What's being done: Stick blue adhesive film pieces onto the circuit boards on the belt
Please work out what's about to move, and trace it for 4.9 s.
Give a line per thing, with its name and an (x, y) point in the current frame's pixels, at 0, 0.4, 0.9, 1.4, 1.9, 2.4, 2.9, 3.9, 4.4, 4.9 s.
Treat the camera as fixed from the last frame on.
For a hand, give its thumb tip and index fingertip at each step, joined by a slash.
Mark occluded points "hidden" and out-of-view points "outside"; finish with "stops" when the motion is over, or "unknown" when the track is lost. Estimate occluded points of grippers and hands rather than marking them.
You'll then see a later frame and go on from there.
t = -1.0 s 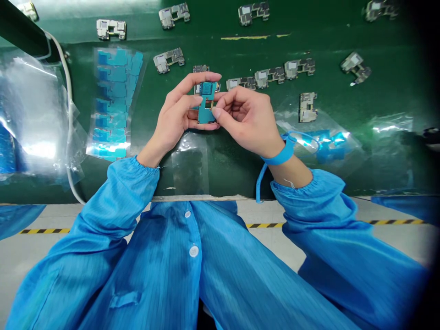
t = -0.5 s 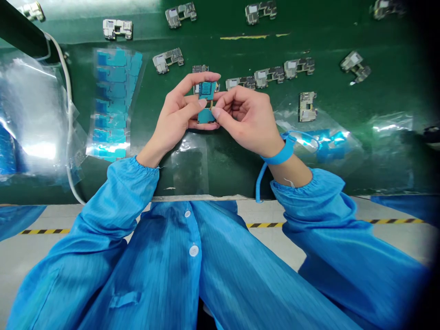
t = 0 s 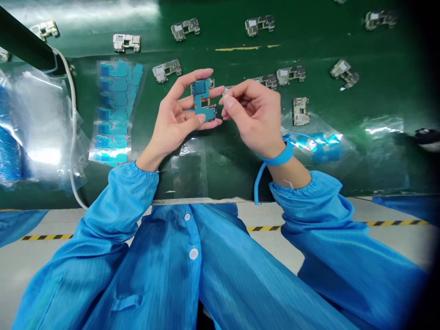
small circuit board with metal shields: (203, 100) (202, 105) (196, 108) (211, 82) (238, 35) outside stops
small circuit board with metal shields: (186, 29) (186, 29) (186, 29) (186, 29) (165, 2) (116, 68) (171, 95) (155, 76) (174, 92) (189, 104)
blue adhesive film piece: (201, 101) (202, 104) (196, 109) (211, 82) (237, 36) outside stops
blue adhesive film piece: hidden hidden hidden hidden (170, 118) (170, 118) (178, 124) (192, 96) (195, 98) (210, 86)
left hand: (213, 120)/(207, 73) (217, 105)/(211, 81) (211, 100)/(211, 100) (178, 82)/(182, 76) (190, 85)/(169, 54) (134, 54)/(143, 43) (184, 98)/(188, 94) (179, 72)/(175, 68) (204, 103)/(196, 91) (196, 96)/(196, 88)
right hand: (223, 99)/(221, 108) (206, 118)/(216, 124) (197, 121)/(209, 127) (207, 24)/(211, 13) outside/(182, 1) (184, 132)/(180, 114) (194, 128)/(197, 129) (204, 112)/(212, 114) (210, 112)/(214, 115) (218, 100)/(224, 107)

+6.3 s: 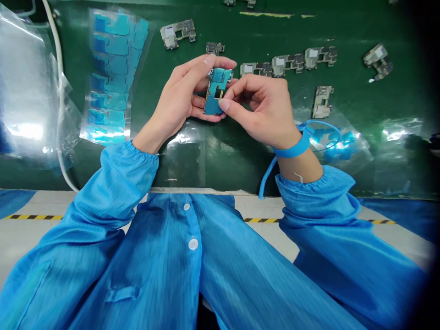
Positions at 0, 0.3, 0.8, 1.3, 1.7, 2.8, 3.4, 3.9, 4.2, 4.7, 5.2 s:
small circuit board with metal shields: (217, 91) (217, 91) (218, 91) (218, 91) (218, 91) (216, 94) (215, 95) (215, 95) (213, 89) (209, 84) (209, 82)
blue adhesive film piece: (217, 91) (216, 91) (217, 91) (217, 92) (217, 92) (215, 94) (215, 95) (215, 94) (213, 88) (210, 83) (209, 81)
left hand: (213, 57)/(234, 68) (227, 56)/(238, 68) (230, 47)/(236, 69) (229, 49)/(236, 70) (225, 58)/(237, 71) (230, 50)/(237, 69) (231, 51)/(236, 71) (226, 56)/(237, 67) (225, 95)/(237, 51) (224, 101)/(233, 40) (229, 88)/(229, 37)
right hand: (215, 109)/(224, 107) (217, 104)/(224, 108) (216, 109)/(224, 110) (214, 111)/(224, 111) (216, 107)/(225, 111) (212, 107)/(226, 109) (211, 109)/(225, 110) (212, 108)/(225, 108) (228, 89)/(229, 100) (244, 78)/(233, 94) (245, 72)/(237, 87)

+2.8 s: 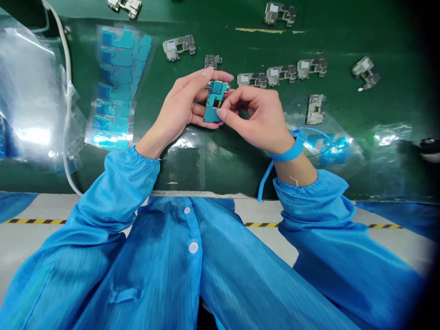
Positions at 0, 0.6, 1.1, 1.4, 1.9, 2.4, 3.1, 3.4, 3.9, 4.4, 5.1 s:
small circuit board with metal shields: (215, 101) (215, 102) (215, 101) (214, 95) (211, 90) (211, 88) (207, 99) (207, 98) (251, 48) outside outside
small circuit board with metal shields: (124, 6) (124, 6) (124, 6) (124, 6) (124, 6) (124, 6) (124, 6) (124, 6) (124, 6) outside hidden
blue adhesive film piece: (214, 101) (214, 102) (214, 101) (213, 95) (210, 90) (210, 88) (205, 99) (206, 98) (249, 49) outside outside
left hand: (227, 66)/(234, 81) (228, 67)/(233, 82) (224, 70)/(234, 79) (223, 105)/(234, 65) (222, 110)/(230, 55) (227, 98)/(226, 53) (233, 82)/(229, 77) (228, 74)/(224, 61) (195, 65)/(203, 60) (175, 52)/(182, 45) (134, 19)/(151, 8)
right hand: (211, 116)/(224, 117) (211, 117)/(224, 117) (211, 115)/(224, 115) (226, 100)/(227, 109) (240, 91)/(231, 103) (241, 85)/(235, 97) (214, 109)/(226, 116) (218, 92)/(220, 107) outside outside (186, 116)/(187, 102)

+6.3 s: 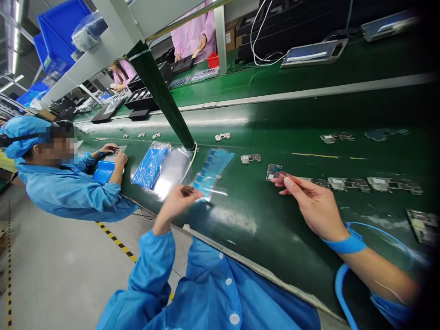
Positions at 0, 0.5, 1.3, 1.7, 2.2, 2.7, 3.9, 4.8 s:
small circuit board with metal shields: (187, 191) (212, 185) (259, 174) (270, 176) (277, 182) (278, 183) stops
blue adhesive film piece: (276, 172) (273, 180) (279, 177) (285, 178) (280, 182) (278, 183) stops
right hand: (283, 181)/(276, 177) (277, 183)/(269, 172) (284, 185)/(286, 190) (285, 184)/(290, 189) (279, 189)/(286, 193) (276, 191)/(285, 195) stops

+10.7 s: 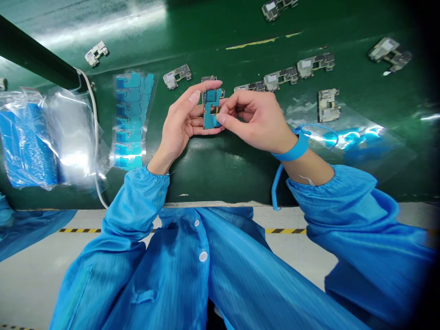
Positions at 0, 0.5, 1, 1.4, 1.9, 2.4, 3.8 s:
small circuit board with metal shields: (212, 109) (220, 102) (224, 85) (221, 96) hidden hidden hidden
small circuit board with metal shields: (96, 53) (96, 53) (96, 53) (96, 53) (96, 53) (63, 48) hidden
blue adhesive film piece: (212, 109) (217, 103) (222, 86) (220, 96) hidden hidden hidden
left hand: (205, 88)/(220, 85) (219, 121)/(216, 83) (219, 119)/(208, 72) (216, 103)/(214, 91) (176, 89)/(174, 77) (191, 184)/(196, 174) (184, 154)/(193, 121)
right hand: (210, 121)/(224, 122) (213, 121)/(224, 120) (225, 98)/(224, 111) (210, 122)/(222, 127) (199, 18)/(209, 25) (116, 69)/(120, 56) (133, 163)/(123, 139)

